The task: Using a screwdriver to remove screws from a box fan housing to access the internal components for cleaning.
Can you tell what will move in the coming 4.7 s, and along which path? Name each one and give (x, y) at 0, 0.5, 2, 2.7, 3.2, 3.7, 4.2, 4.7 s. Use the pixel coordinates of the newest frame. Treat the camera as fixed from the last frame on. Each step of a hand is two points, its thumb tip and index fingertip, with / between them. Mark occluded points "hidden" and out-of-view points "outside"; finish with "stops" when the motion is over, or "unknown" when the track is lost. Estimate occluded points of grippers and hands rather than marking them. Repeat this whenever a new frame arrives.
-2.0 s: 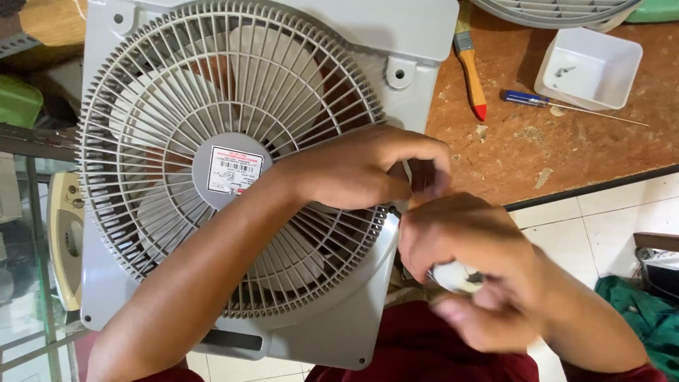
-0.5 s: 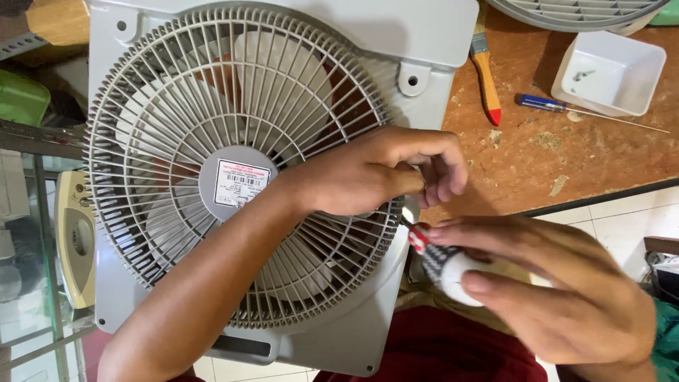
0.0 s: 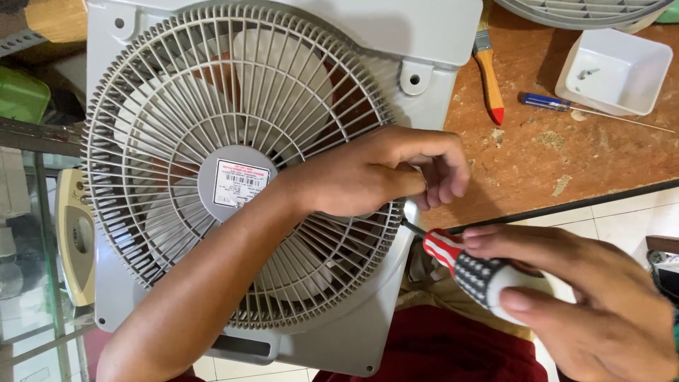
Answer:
gray box fan: (239, 184) (240, 183) (240, 187) (236, 187) (240, 186) (252, 169) (247, 180) (243, 183)
stars-and-stripes screwdriver: (467, 265) (436, 257) (435, 265) (557, 267) (614, 207) (648, 174) (586, 235) (564, 238)
left hand: (438, 187)/(457, 199) (433, 188)/(457, 198) (434, 182)/(455, 197) (428, 191)/(450, 199) (415, 126)/(386, 89) (429, 164)/(417, 122) (423, 235)/(421, 195) (415, 226)/(415, 199)
right hand: (514, 297)/(498, 292) (451, 310)/(468, 241) (469, 327)/(469, 304) (627, 311)/(642, 245) (677, 250)/outside outside (634, 271)/outside (616, 305)/outside

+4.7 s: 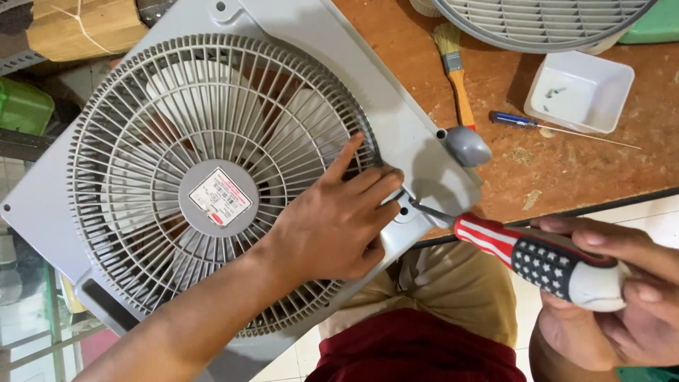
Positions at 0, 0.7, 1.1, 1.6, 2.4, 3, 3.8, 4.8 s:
stars-and-stripes screwdriver: (518, 250) (529, 290) (539, 276) (540, 300) (442, 233) (453, 257) (439, 265) (423, 269)
left hand: (382, 238)/(384, 212) (402, 228)/(428, 142) (400, 223)/(433, 156) (403, 226)/(431, 152) (401, 227)/(435, 157) (409, 220)/(431, 154) (425, 254)/(426, 210) (410, 215)/(414, 227)
right hand: (567, 314)/(644, 297) (638, 358)/(601, 301) (654, 313)/(608, 264) (662, 350)/(620, 296) (439, 279)/(471, 246) (453, 279)/(425, 259) (483, 298)/(448, 271) (478, 297)/(407, 301)

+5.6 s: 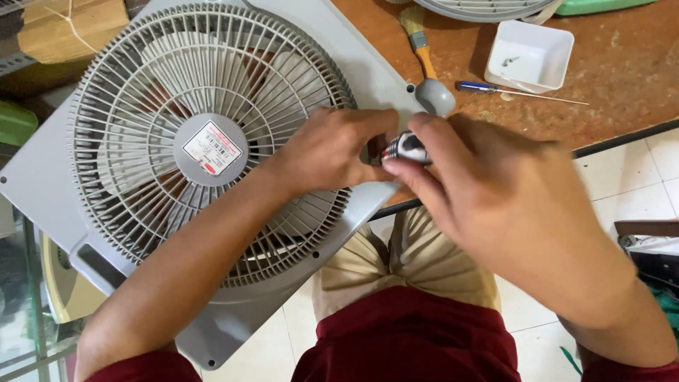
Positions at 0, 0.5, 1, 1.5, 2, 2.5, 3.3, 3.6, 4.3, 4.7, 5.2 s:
stars-and-stripes screwdriver: (403, 149) (400, 153) (394, 162) (398, 163) (398, 158) (405, 167) (419, 148) (423, 157) (432, 155) (421, 158) (474, 137)
left hand: (406, 177)/(389, 142) (401, 189)/(381, 146) (384, 171)/(389, 152) (390, 182)/(403, 152) (399, 182)/(402, 142) (398, 181)/(396, 157) (390, 167)/(409, 141) (387, 161)/(409, 142) (367, 162)/(403, 143) (367, 159)/(402, 148) (392, 167)/(390, 149)
right hand: (399, 165)/(418, 130) (377, 176)/(405, 128) (396, 176)/(403, 149) (390, 190)/(385, 137) (378, 216)/(377, 133) (402, 199)/(382, 151) (429, 169)/(433, 121) (434, 181)/(448, 128) (443, 172)/(456, 121) (432, 185)/(444, 131) (504, 167)/(521, 86)

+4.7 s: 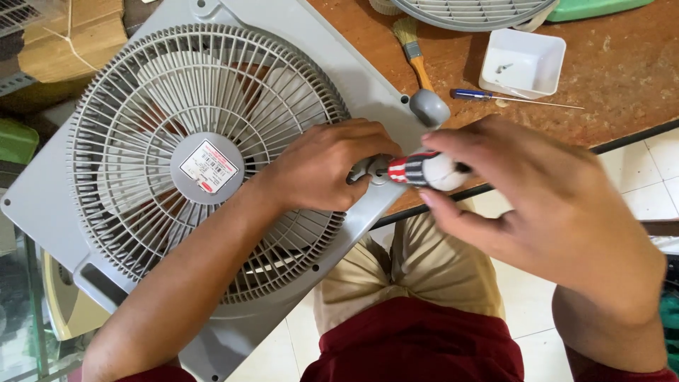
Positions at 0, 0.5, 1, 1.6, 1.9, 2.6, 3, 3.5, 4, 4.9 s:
gray box fan: (207, 168) (208, 168) (207, 168) (206, 170) (207, 170) (207, 167) (208, 166) (196, 139) (205, 165) (207, 163)
stars-and-stripes screwdriver: (416, 171) (469, 148) (539, 164) (424, 142) (534, 72) (605, 100) (420, 264) (352, 303) (334, 306) (309, 282)
left hand: (363, 170)/(398, 158) (389, 177)/(387, 159) (384, 144)/(393, 126) (383, 140)/(380, 110) (383, 132)/(389, 116) (386, 147)/(384, 104) (378, 157)/(385, 142) (306, 244)/(314, 176) (285, 222)/(309, 196) (288, 230)/(307, 200)
right hand: (428, 197)/(438, 145) (500, 178)/(514, 97) (598, 62)/(514, 84) (387, 139)/(390, 130) (504, 77)/(501, 67) outside/(669, 59) (522, 282)/(498, 273) (413, 327)/(391, 317) (386, 373)/(378, 336) (342, 339)/(342, 329)

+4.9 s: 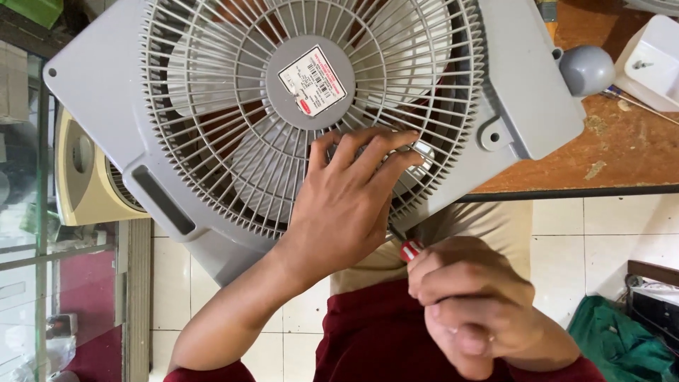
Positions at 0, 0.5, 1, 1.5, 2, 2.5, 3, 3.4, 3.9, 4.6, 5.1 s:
stars-and-stripes screwdriver: (416, 255) (418, 317) (412, 297) (434, 281) (418, 297) (422, 287) (426, 273) (433, 282) (430, 279) (464, 289) (435, 283)
left hand: (376, 187)/(413, 159) (381, 176)/(418, 168) (387, 269)/(415, 254) (404, 251)/(394, 238) (397, 275)/(429, 252) (400, 262)/(420, 246) (403, 261)/(421, 254) (419, 268)/(413, 241) (408, 251)/(420, 240) (394, 231)/(432, 240) (390, 233)/(428, 244)
right hand: (469, 333)/(441, 315) (397, 343)/(393, 317) (401, 314)/(410, 289) (420, 312)/(405, 281) (440, 330)/(402, 280) (444, 310)/(409, 277) (451, 315)/(407, 286) (417, 309)/(413, 273) (409, 301)/(406, 266) (445, 328)/(476, 283) (418, 300)/(429, 264)

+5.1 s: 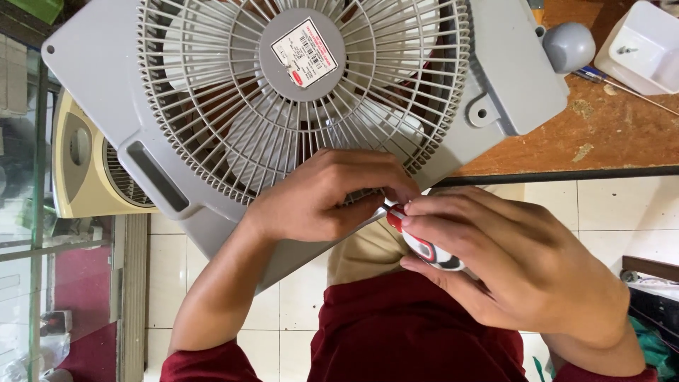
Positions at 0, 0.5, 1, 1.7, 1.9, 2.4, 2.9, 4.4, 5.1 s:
stars-and-stripes screwdriver: (421, 240) (437, 244) (414, 239) (395, 239) (403, 243) (402, 245) (413, 226) (390, 234) (406, 244)
left hand: (379, 197)/(415, 205) (380, 197)/(419, 201) (390, 201)/(417, 202) (394, 208)/(416, 203) (383, 219)/(419, 205) (386, 241)/(401, 223) (391, 235)/(421, 207) (383, 230)/(396, 225) (371, 230)/(361, 215)
right hand: (406, 260)/(414, 219) (418, 275)/(433, 229) (403, 262)/(404, 226) (393, 273)/(388, 250) (414, 267)/(369, 260) (395, 284)/(383, 264) (423, 258)/(414, 241) (425, 304)/(425, 323) (359, 275)/(389, 285)

